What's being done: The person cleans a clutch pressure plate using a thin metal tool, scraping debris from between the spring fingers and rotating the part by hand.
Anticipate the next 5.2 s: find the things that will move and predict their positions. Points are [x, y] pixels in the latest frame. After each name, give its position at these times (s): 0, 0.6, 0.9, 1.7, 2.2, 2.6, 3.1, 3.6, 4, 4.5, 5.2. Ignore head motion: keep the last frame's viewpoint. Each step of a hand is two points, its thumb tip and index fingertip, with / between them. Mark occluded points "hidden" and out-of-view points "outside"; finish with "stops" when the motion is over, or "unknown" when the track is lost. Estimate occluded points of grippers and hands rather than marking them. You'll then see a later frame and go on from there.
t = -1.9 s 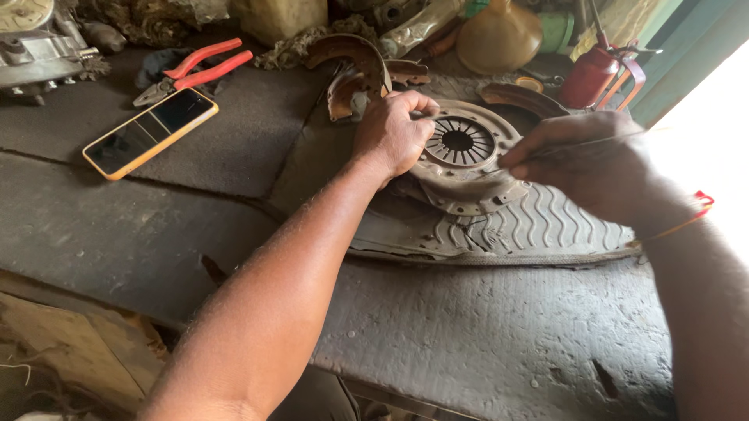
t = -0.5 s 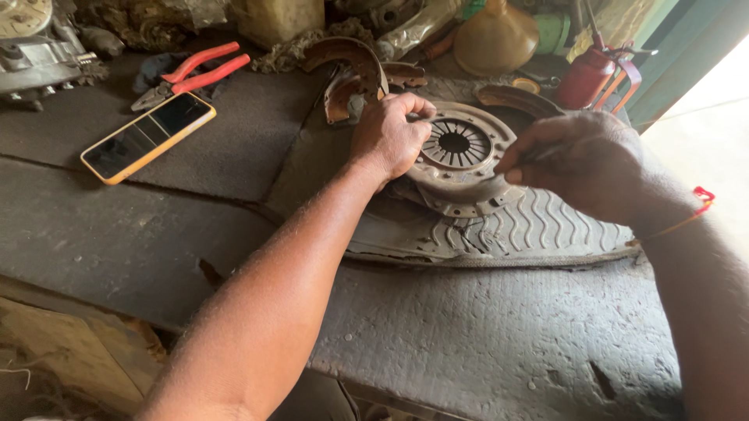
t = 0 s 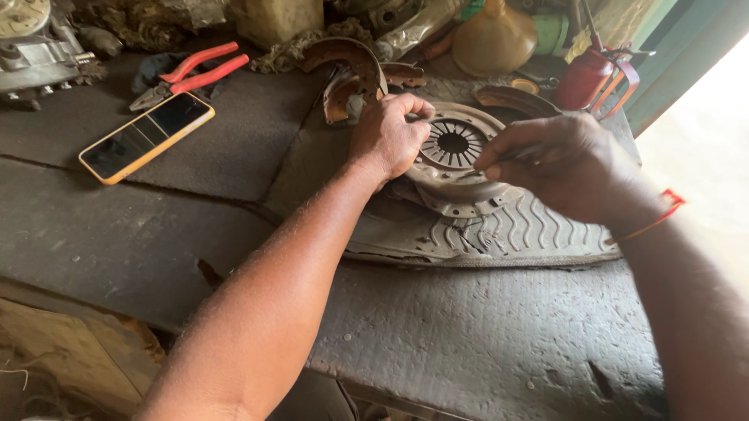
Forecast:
long thin metal hacksaw blade: [585, 134] [628, 96] [639, 87] [647, 81] [614, 73] [633, 94] [629, 90] [576, 86] [582, 84] [624, 110] [596, 115]
left hand: [424, 125]/[427, 113] [420, 137]/[427, 124] [452, 210]/[455, 145] [433, 96]/[402, 104] [419, 107]/[404, 105] [422, 108]/[408, 107] [419, 111]/[406, 113] [419, 112]/[408, 114] [422, 113]/[408, 108] [422, 125]/[411, 102] [420, 127]/[408, 103]
right hand: [493, 172]/[486, 161] [543, 126]/[542, 113] [532, 128]/[530, 122] [534, 134]/[528, 131] [520, 138]/[515, 145] [540, 130]/[534, 128] [533, 137]/[526, 135] [479, 168]/[480, 166] [490, 160]/[488, 158] [512, 145]/[510, 132] [491, 147]/[491, 146]

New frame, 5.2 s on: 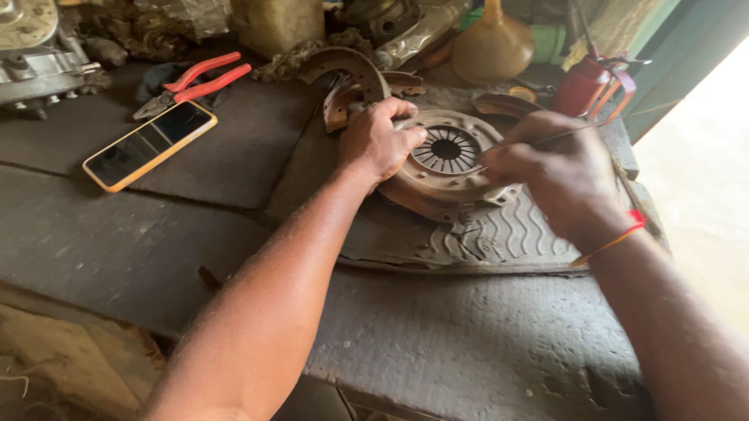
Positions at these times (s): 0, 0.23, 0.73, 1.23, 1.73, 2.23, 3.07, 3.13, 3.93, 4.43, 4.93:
long thin metal hacksaw blade: [597, 125] [599, 125] [608, 106] [585, 107] [588, 139] [582, 126] [613, 120] [612, 132] [618, 125] [595, 141] [586, 157]
right hand: [493, 155]/[494, 154] [498, 152]/[499, 148] [490, 142]/[497, 145] [459, 145]/[474, 149] [457, 173]/[461, 160] [453, 177]/[456, 166] [494, 169]/[501, 160] [488, 168]/[492, 160] [495, 164]/[498, 157] [460, 179]/[462, 171] [447, 171]/[453, 159]

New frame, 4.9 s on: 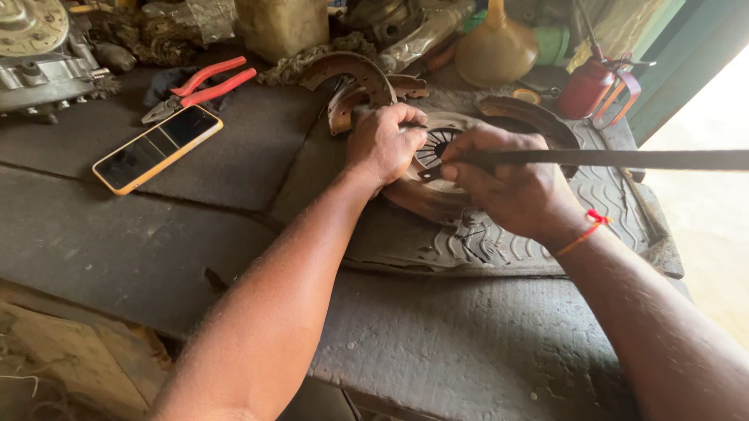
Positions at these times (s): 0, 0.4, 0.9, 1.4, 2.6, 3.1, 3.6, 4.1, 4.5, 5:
long thin metal hacksaw blade: [585, 158] [588, 155] [592, 156] [602, 154] [618, 115] [614, 150] [610, 140] [610, 137] [611, 135] [621, 113]
right hand: [447, 172]/[453, 160] [461, 167]/[466, 156] [468, 173]/[472, 161] [485, 174]/[488, 163] [498, 152]/[501, 142] [502, 175]/[502, 164] [489, 182]/[484, 167] [492, 178]/[486, 167] [502, 180]/[498, 166] [507, 165]/[505, 151]

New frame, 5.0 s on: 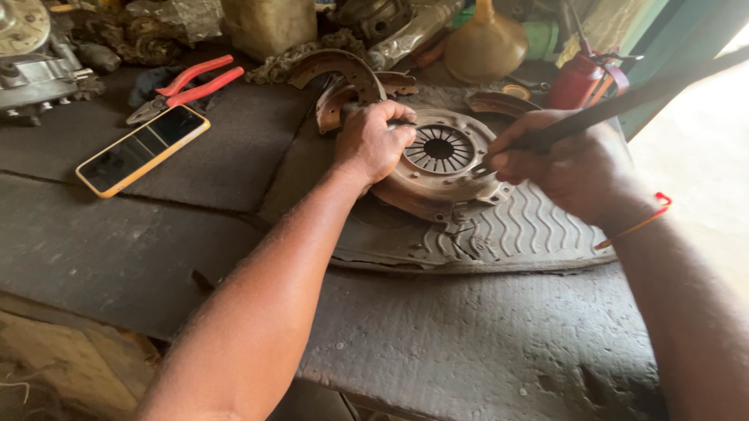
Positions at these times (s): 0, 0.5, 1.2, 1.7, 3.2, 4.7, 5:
long thin metal hacksaw blade: [609, 109] [614, 98] [606, 102] [604, 108] [662, 106] [614, 123] [614, 98]
left hand: [410, 133]/[409, 122] [414, 135]/[412, 121] [414, 134]/[411, 121] [411, 132]/[410, 119] [423, 134]/[426, 123] [405, 123]/[395, 125] [407, 124]/[395, 127]
right hand: [497, 163]/[495, 148] [493, 161]/[491, 148] [473, 168]/[472, 156] [493, 158]/[493, 148] [532, 132]/[533, 123] [509, 135]/[507, 135] [498, 130]/[513, 154]

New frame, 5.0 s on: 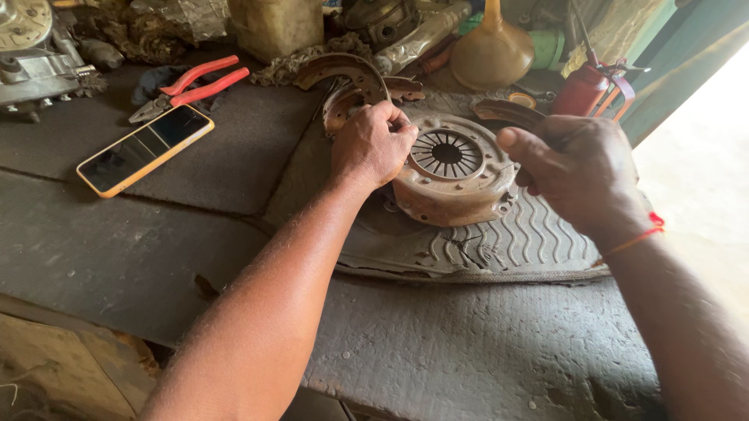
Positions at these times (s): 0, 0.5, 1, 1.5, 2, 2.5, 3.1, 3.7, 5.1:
long thin metal hacksaw blade: [626, 108] [583, 82] [583, 87] [613, 101] [612, 103] [593, 119] [610, 102] [595, 125] [577, 136]
right hand: [508, 137]/[522, 161] [490, 136]/[509, 149] [484, 134]/[507, 152] [476, 148]/[495, 169] [483, 162]/[505, 185] [469, 157]/[494, 179] [479, 150]/[496, 170] [478, 154]/[494, 171] [481, 158]/[498, 179]

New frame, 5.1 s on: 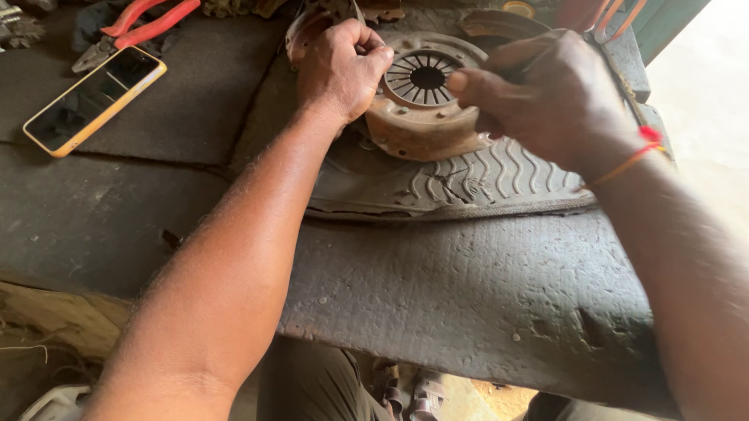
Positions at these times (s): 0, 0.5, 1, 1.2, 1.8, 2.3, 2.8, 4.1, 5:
long thin metal hacksaw blade: [568, 37] [562, 35] [558, 40] [554, 33] [545, 29] [576, 27] [582, 55] outside outside
right hand: [454, 79]/[478, 105] [447, 78]/[472, 102] [458, 85]/[482, 104] [440, 77]/[470, 99] [438, 78]/[468, 102] [467, 87]/[498, 112] [461, 76]/[475, 87] [528, 37]/[519, 28] [526, 27]/[529, 29]

